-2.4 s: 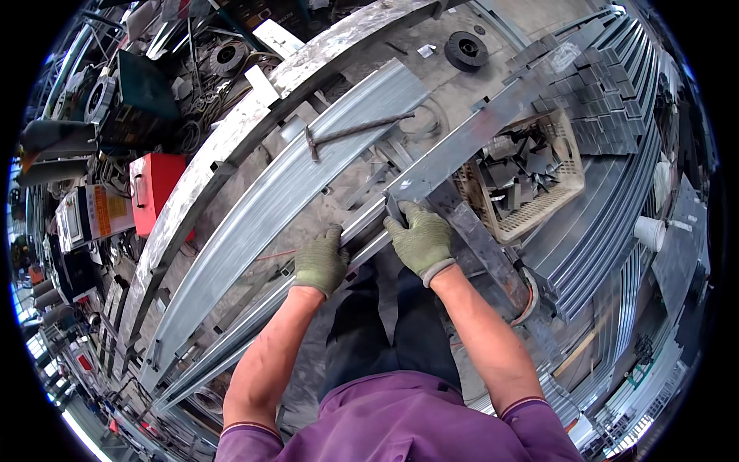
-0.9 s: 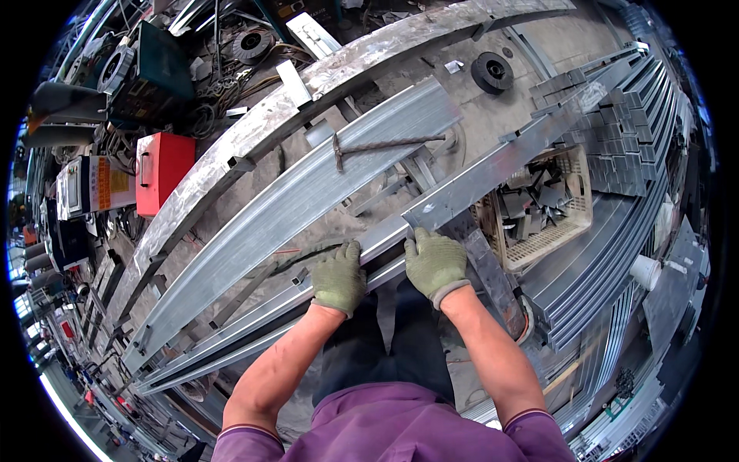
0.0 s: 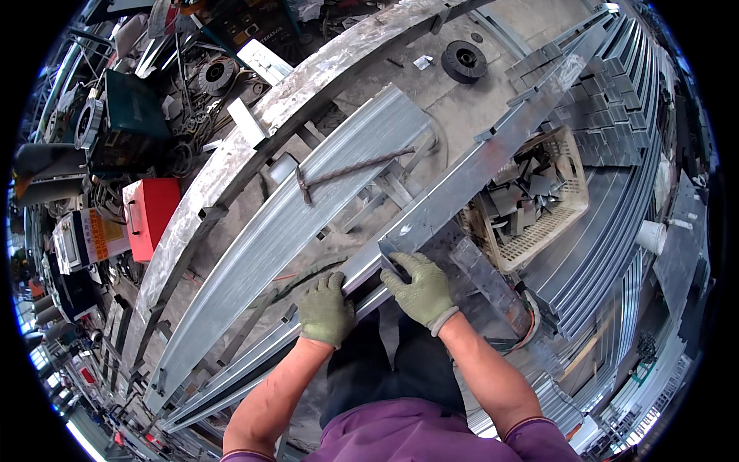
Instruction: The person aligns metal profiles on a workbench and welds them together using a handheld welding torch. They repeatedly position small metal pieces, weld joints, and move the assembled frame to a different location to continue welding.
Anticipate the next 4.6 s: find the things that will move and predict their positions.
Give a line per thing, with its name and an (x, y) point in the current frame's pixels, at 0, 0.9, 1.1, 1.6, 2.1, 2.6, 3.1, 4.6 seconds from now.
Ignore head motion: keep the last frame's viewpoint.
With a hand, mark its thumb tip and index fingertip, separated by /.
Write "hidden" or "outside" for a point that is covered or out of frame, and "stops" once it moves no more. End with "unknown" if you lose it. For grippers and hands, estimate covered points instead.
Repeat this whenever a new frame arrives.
left hand: (346, 302)/(340, 276) (372, 303)/(363, 286) (372, 300)/(366, 284) (376, 296)/(368, 277) (369, 291)/(360, 277) (365, 293)/(355, 278) (380, 290)/(368, 271) (389, 297)/(389, 266)
right hand: (385, 275)/(395, 255) (401, 287)/(403, 265) (400, 285)/(400, 265) (404, 283)/(403, 260) (395, 288)/(398, 260) (395, 286)/(393, 263) (404, 283)/(402, 258) (415, 278)/(402, 262)

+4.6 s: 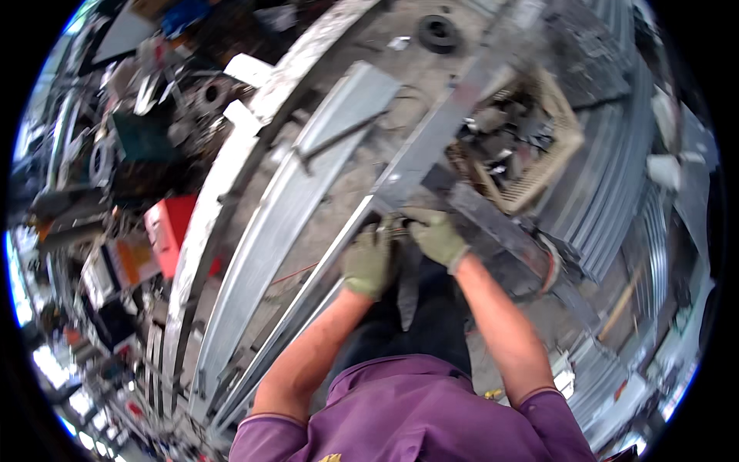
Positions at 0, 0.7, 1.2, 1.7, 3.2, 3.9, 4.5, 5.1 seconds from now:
small metal plate: (387, 204) (369, 209) (378, 206) (379, 205) (388, 199) (390, 200) (394, 202) (394, 207)
handheld welding torch: (563, 254) (563, 254) (547, 239) (558, 250) (636, 319) (479, 328) (390, 280) (376, 271)
left hand: (394, 248)/(386, 217) (368, 249)/(364, 219) (370, 250)/(370, 216) (369, 248)/(369, 211) (396, 241)/(391, 204) (394, 244)/(394, 206) (397, 245)/(399, 209) (403, 245)/(400, 228)
right hand: (412, 223)/(398, 211) (545, 244)/(545, 234) (541, 250)/(546, 247) (547, 267)/(548, 267) (564, 314)/(574, 303) (471, 295)/(480, 286) (417, 292)/(421, 280) (407, 290)/(412, 282)

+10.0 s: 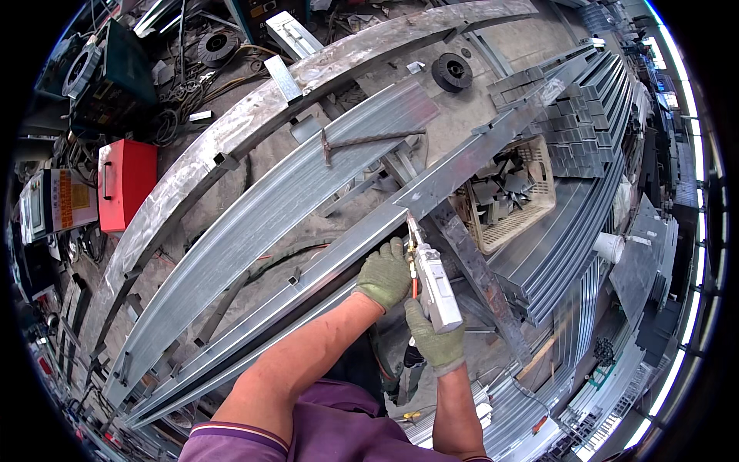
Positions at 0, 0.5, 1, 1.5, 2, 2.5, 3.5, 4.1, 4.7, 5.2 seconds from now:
handheld welding torch: (436, 289) (435, 285) (434, 286) (439, 284) (503, 303) (474, 288) (453, 274) (451, 280) (456, 291) (476, 324)
left hand: (405, 264)/(396, 250) (407, 263)/(397, 250) (404, 264)/(398, 249) (402, 263)/(398, 247) (399, 264)/(411, 230) (392, 264)/(405, 225) (390, 261)/(397, 220) (389, 261)/(396, 220) (392, 261)/(399, 218) (400, 261)/(404, 220)
right hand: (409, 306)/(416, 301) (409, 305)/(417, 298) (407, 305)/(416, 298) (412, 303)/(416, 298) (481, 327)/(476, 312) (454, 292)/(455, 295) (436, 277)/(440, 281) (434, 283)/(435, 286) (437, 293)/(439, 294) (450, 334)/(452, 329)

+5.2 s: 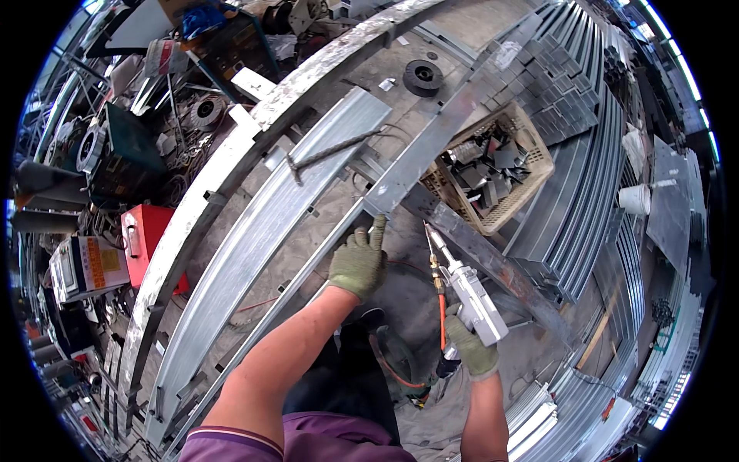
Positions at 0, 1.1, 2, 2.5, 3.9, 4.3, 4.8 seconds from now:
handheld welding torch: (475, 303) (411, 275) (405, 271) (405, 271) (412, 276) (414, 277) (422, 289)
left hand: (384, 257)/(377, 215) (389, 260)/(381, 246) (391, 262)/(379, 244) (392, 260)/(381, 242) (394, 259)/(380, 238) (390, 260)/(379, 242) (389, 260)/(382, 235)
right hand: (447, 319)/(448, 314) (387, 296)/(395, 288) (381, 292)/(391, 283) (382, 291)/(391, 283) (388, 300)/(396, 296) (389, 302)/(398, 298) (393, 312)/(400, 303)

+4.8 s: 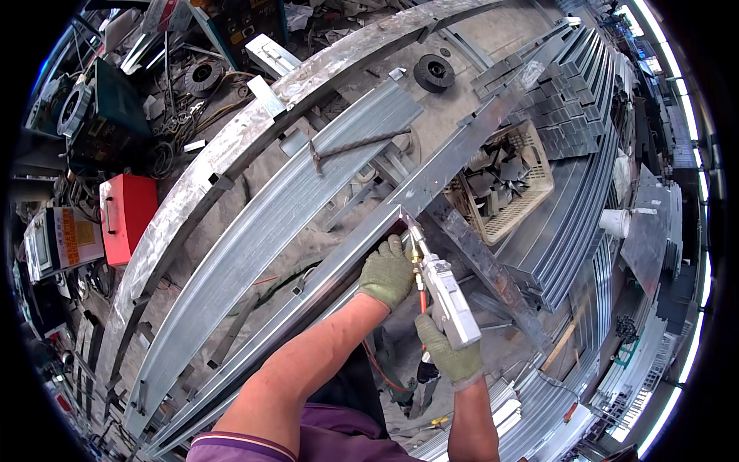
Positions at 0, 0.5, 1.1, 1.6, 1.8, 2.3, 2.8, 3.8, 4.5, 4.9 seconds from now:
handheld welding torch: (450, 301) (560, 307) (583, 253) (528, 222) (507, 222) (491, 219) stops
left hand: (404, 264)/(400, 237) (402, 263)/(410, 227) (405, 263)/(401, 224) (375, 277)/(351, 270) stops
right hand: (422, 322)/(427, 313) (524, 319)/(531, 308) (566, 271)/(571, 260) (536, 244)/(529, 232) (517, 244)/(508, 232) (503, 241)/(492, 230) stops

